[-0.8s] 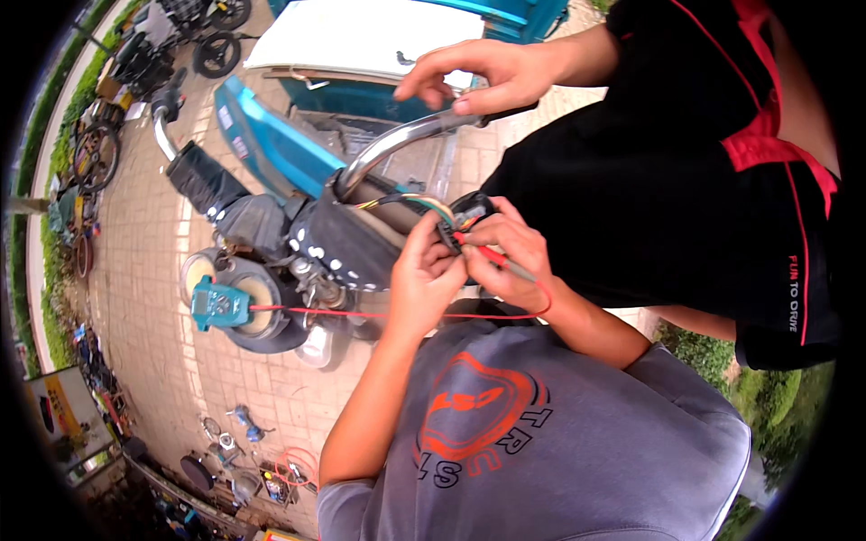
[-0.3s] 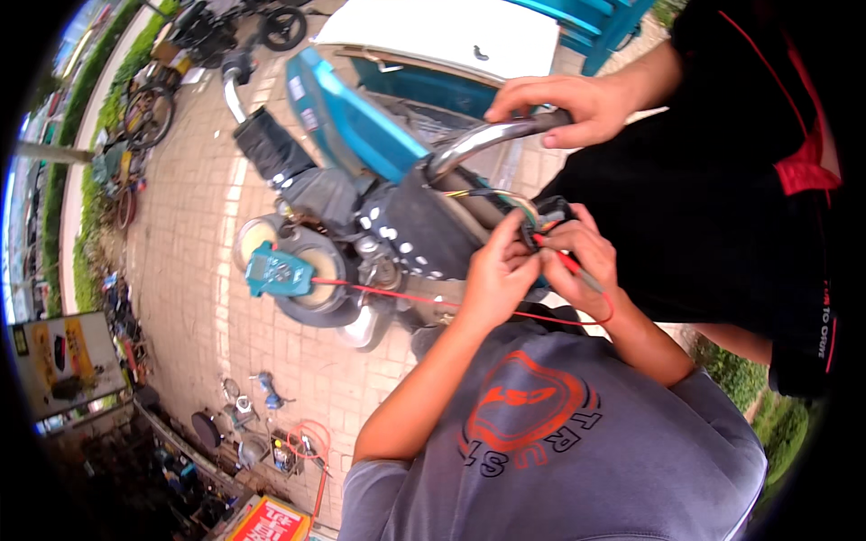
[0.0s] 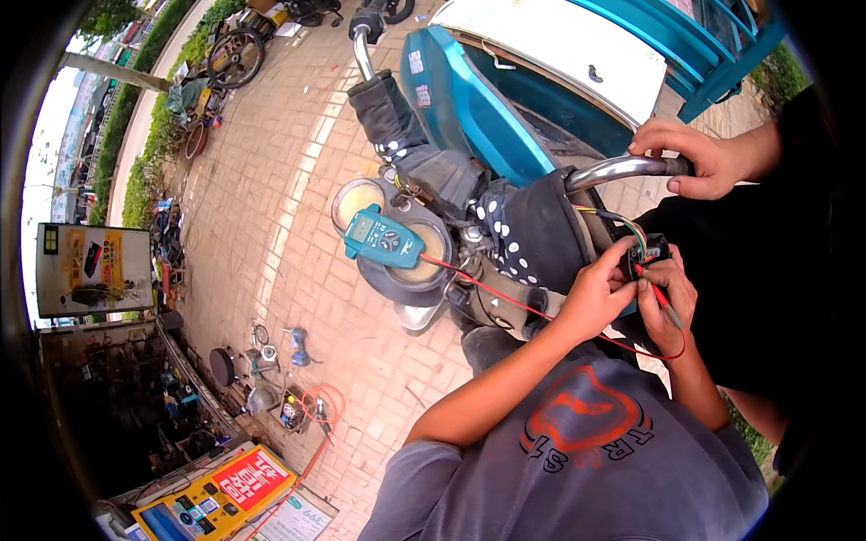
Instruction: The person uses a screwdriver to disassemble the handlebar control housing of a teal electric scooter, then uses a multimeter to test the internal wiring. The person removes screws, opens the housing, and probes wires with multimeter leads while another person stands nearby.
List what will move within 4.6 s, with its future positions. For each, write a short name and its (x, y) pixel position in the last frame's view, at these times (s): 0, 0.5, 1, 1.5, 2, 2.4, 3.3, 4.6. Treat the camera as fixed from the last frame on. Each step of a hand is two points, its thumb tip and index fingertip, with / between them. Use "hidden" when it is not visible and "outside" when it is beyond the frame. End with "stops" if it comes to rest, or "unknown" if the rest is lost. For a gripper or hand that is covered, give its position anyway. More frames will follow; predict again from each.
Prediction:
left hand: (636, 286)/(633, 239) (623, 283)/(612, 230) (620, 284)/(612, 232) (637, 284)/(628, 235) (630, 283)/(623, 233) (623, 276)/(608, 231) (623, 267)/(621, 250) (632, 262)/(632, 253)

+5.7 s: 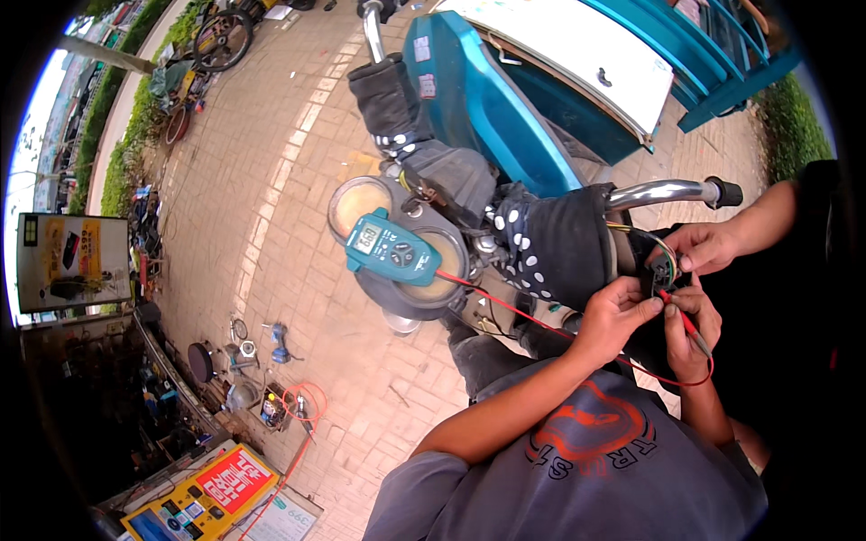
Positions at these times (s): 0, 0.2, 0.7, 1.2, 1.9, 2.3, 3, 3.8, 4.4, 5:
black handlebar switch housing: (663, 270) (653, 268) (650, 268) (650, 264) (660, 262) (661, 263) (659, 264) (654, 268) (639, 318) (537, 334)
red multimeter probe: (687, 323) (681, 321) (673, 317) (674, 311) (684, 309) (684, 309) (685, 309) (681, 319) (682, 350) (633, 425)
left hand: (655, 302)/(655, 289) (644, 297)/(642, 284) (636, 290)/(634, 281) (640, 290)/(638, 281) (650, 287)/(650, 282) (650, 286)/(650, 281) (650, 286)/(650, 281) (636, 288)/(632, 279) (614, 335)/(628, 321) (507, 284)/(582, 287)
right hand: (672, 304)/(675, 305) (662, 302)/(669, 301) (653, 301)/(664, 295) (654, 295)/(663, 291) (667, 289)/(672, 287) (667, 288)/(672, 287) (667, 289)/(671, 288) (663, 303)/(670, 301) (657, 360)/(659, 303) (598, 406)/(620, 371)

